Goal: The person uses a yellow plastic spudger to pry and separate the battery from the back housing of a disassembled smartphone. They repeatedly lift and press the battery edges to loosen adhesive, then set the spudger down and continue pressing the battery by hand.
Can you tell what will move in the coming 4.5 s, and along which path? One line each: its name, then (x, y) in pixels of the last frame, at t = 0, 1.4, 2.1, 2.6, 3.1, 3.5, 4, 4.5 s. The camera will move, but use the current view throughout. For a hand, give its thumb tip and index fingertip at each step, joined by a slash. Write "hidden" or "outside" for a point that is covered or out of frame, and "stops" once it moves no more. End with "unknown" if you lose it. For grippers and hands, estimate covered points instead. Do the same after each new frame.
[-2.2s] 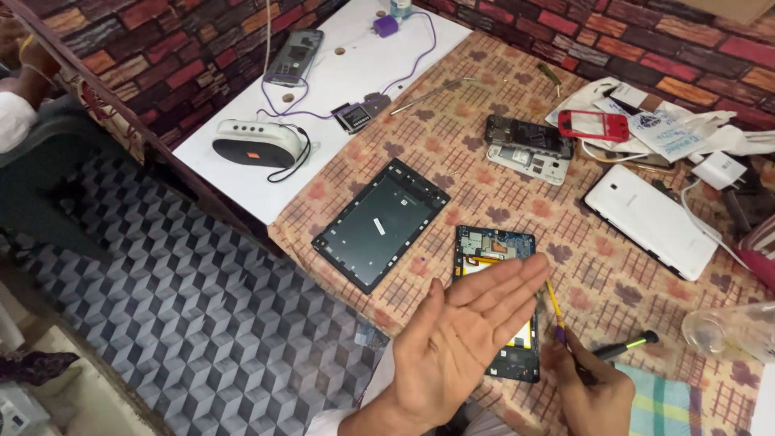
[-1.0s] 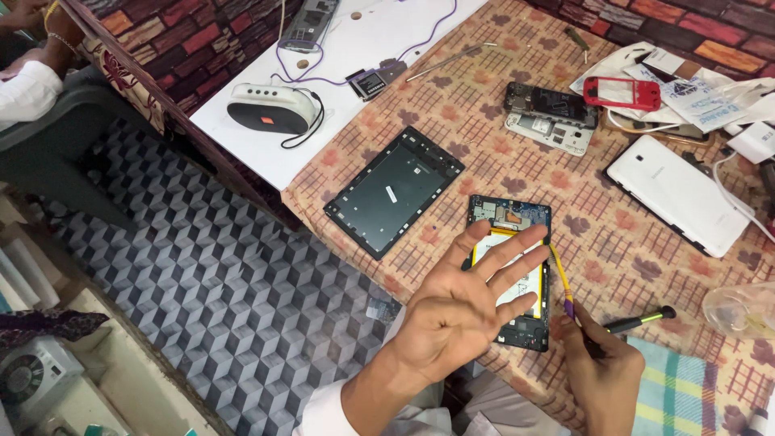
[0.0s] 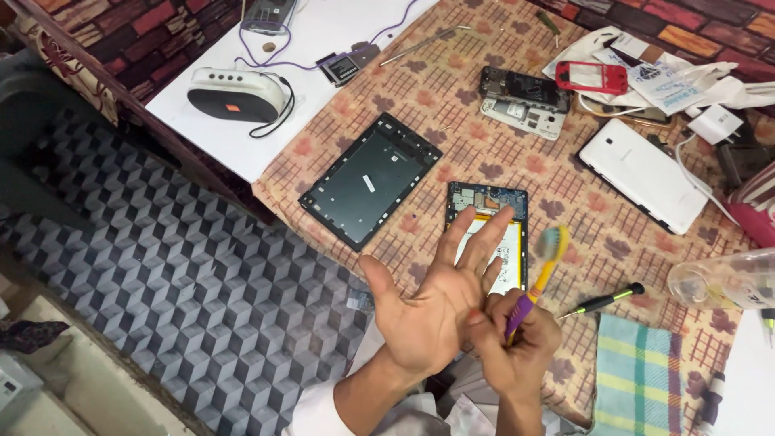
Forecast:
yellow and purple toothbrush: (533, 296) (575, 270) (569, 267) (560, 264) (547, 265) (555, 271) (554, 275) (552, 254)
left hand: (354, 264)/(475, 206) (449, 406)/(462, 394) (457, 298)/(460, 274) (490, 328)/(465, 206) (494, 321)/(466, 207) stops
right hand: (476, 312)/(499, 331) (573, 293)/(583, 270) (568, 290)/(573, 272) (562, 283)/(569, 272) (552, 284)/(557, 276) (550, 282)/(555, 278) (553, 287)/(555, 279) (554, 269)/(556, 264)

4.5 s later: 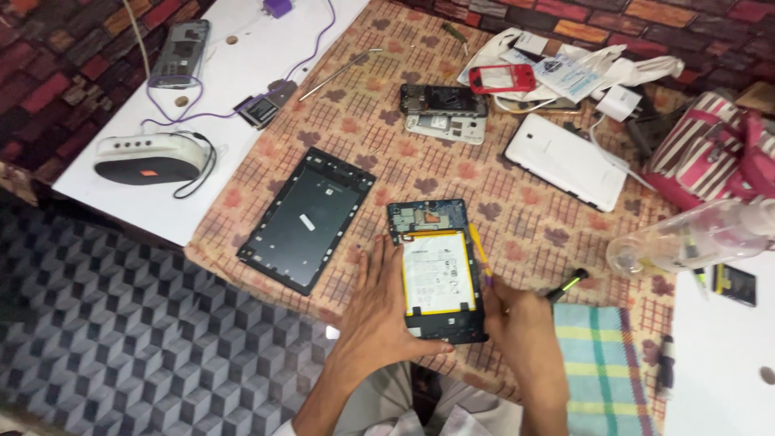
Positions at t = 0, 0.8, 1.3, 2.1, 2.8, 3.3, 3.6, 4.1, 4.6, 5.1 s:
yellow and purple toothbrush: (487, 269) (508, 287) (504, 293) (498, 289) (492, 291) (499, 298) (496, 297) (507, 309) (503, 320) (488, 296)
left hand: (447, 348)/(397, 240) (438, 348)/(395, 246) (452, 356)/(410, 249) (448, 356)/(407, 249) (447, 359)/(403, 251) (445, 358)/(403, 251) (446, 357)/(403, 252) stops
right hand: (491, 284)/(493, 277) (508, 305)/(508, 293) (504, 310)/(504, 306) (498, 310)/(497, 316) (495, 306)/(496, 294) (496, 312)/(501, 297) (497, 316)/(499, 305) (506, 326)/(509, 307) (507, 354)/(507, 317) (496, 323)/(492, 296)

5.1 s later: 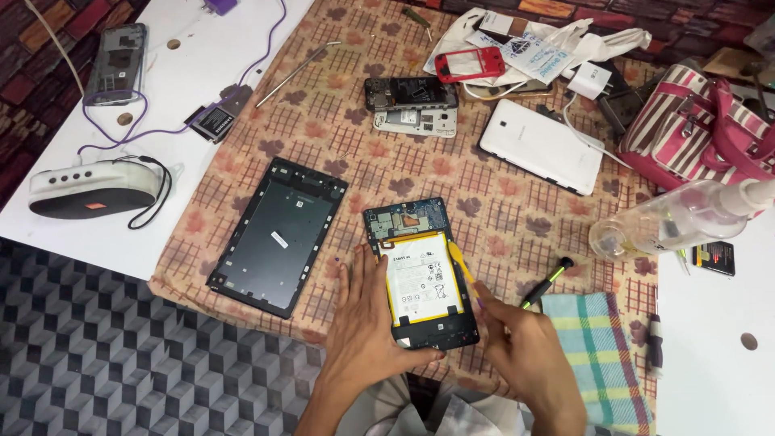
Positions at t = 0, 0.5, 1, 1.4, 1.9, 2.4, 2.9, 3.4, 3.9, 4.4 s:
yellow and purple toothbrush: (476, 288) (479, 275) (480, 281) (484, 290) (474, 288) (480, 310) (487, 304) (487, 304) (476, 306) (479, 293)
right hand: (486, 315)/(480, 287) (502, 313)/(486, 273) (498, 310)/(483, 270) (497, 320)/(485, 283) (490, 319)/(476, 284) (499, 351)/(490, 320) (505, 343)/(494, 313) (508, 346)/(490, 301) (498, 356)/(481, 302) (494, 333)/(485, 290)

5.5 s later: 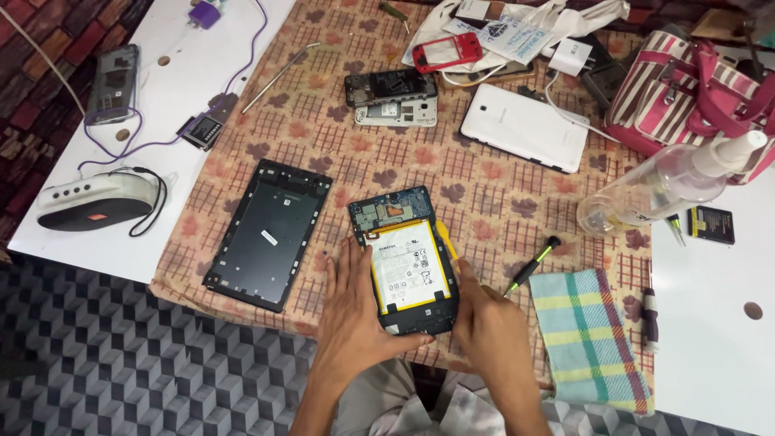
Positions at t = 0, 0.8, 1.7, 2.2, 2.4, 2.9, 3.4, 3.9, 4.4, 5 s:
yellow and purple toothbrush: (460, 266) (457, 285) (472, 270) (471, 270) (472, 271) (476, 267) (468, 265) (466, 272) (467, 278) (461, 270)
right hand: (467, 298)/(463, 261) (462, 306)/(465, 279) (484, 292)/(476, 268) (480, 294)/(474, 268) (480, 295)/(476, 271) (483, 299)/(482, 269) (477, 302)/(476, 265) (469, 305)/(467, 273) (469, 307)/(466, 273) (467, 313)/(462, 272)

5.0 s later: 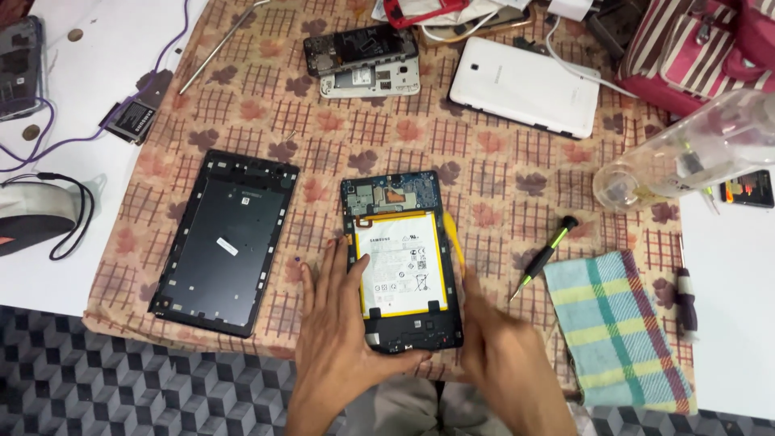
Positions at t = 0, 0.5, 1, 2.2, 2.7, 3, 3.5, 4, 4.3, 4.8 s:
yellow and purple toothbrush: (465, 274) (465, 271) (462, 267) (473, 280) (461, 263) (473, 264) (460, 259) (460, 271) (463, 279) (458, 274)
left hand: (419, 356)/(357, 258) (418, 356)/(358, 268) (444, 394)/(445, 380) (446, 404)/(454, 390) (306, 355)/(230, 279) (370, 312)/(282, 244) (420, 344)/(321, 227) (419, 333)/(327, 231) (418, 332)/(326, 233) (415, 328)/(324, 234)
right hand: (477, 324)/(467, 276) (473, 326)/(468, 279) (475, 313)/(469, 274) (485, 323)/(478, 276) (472, 300)/(468, 267) (479, 298)/(479, 265) (475, 305)/(469, 274) (474, 317)/(466, 276) (473, 323)/(462, 271) (469, 316)/(461, 284)

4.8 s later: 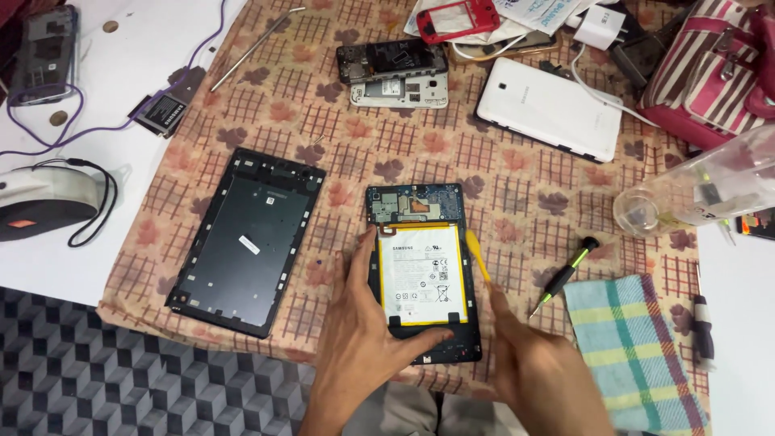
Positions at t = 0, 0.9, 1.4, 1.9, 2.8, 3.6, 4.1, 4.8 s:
yellow and purple toothbrush: (489, 285) (495, 275) (478, 263) (477, 287) (484, 282) (493, 274) (489, 270) (488, 258)
left hand: (446, 335)/(363, 234) (446, 324)/(369, 232) (438, 316)/(370, 234) (437, 315)/(371, 235) (435, 313)/(369, 236) (453, 366)/(378, 236) (448, 368)/(383, 234) (444, 366)/(379, 237)
right hand: (498, 328)/(491, 295) (498, 321)/(498, 282) (488, 328)/(485, 273) (490, 345)/(483, 284) (492, 334)/(486, 279) (497, 308)/(497, 278) (497, 320)/(490, 284) (493, 299)/(491, 262)

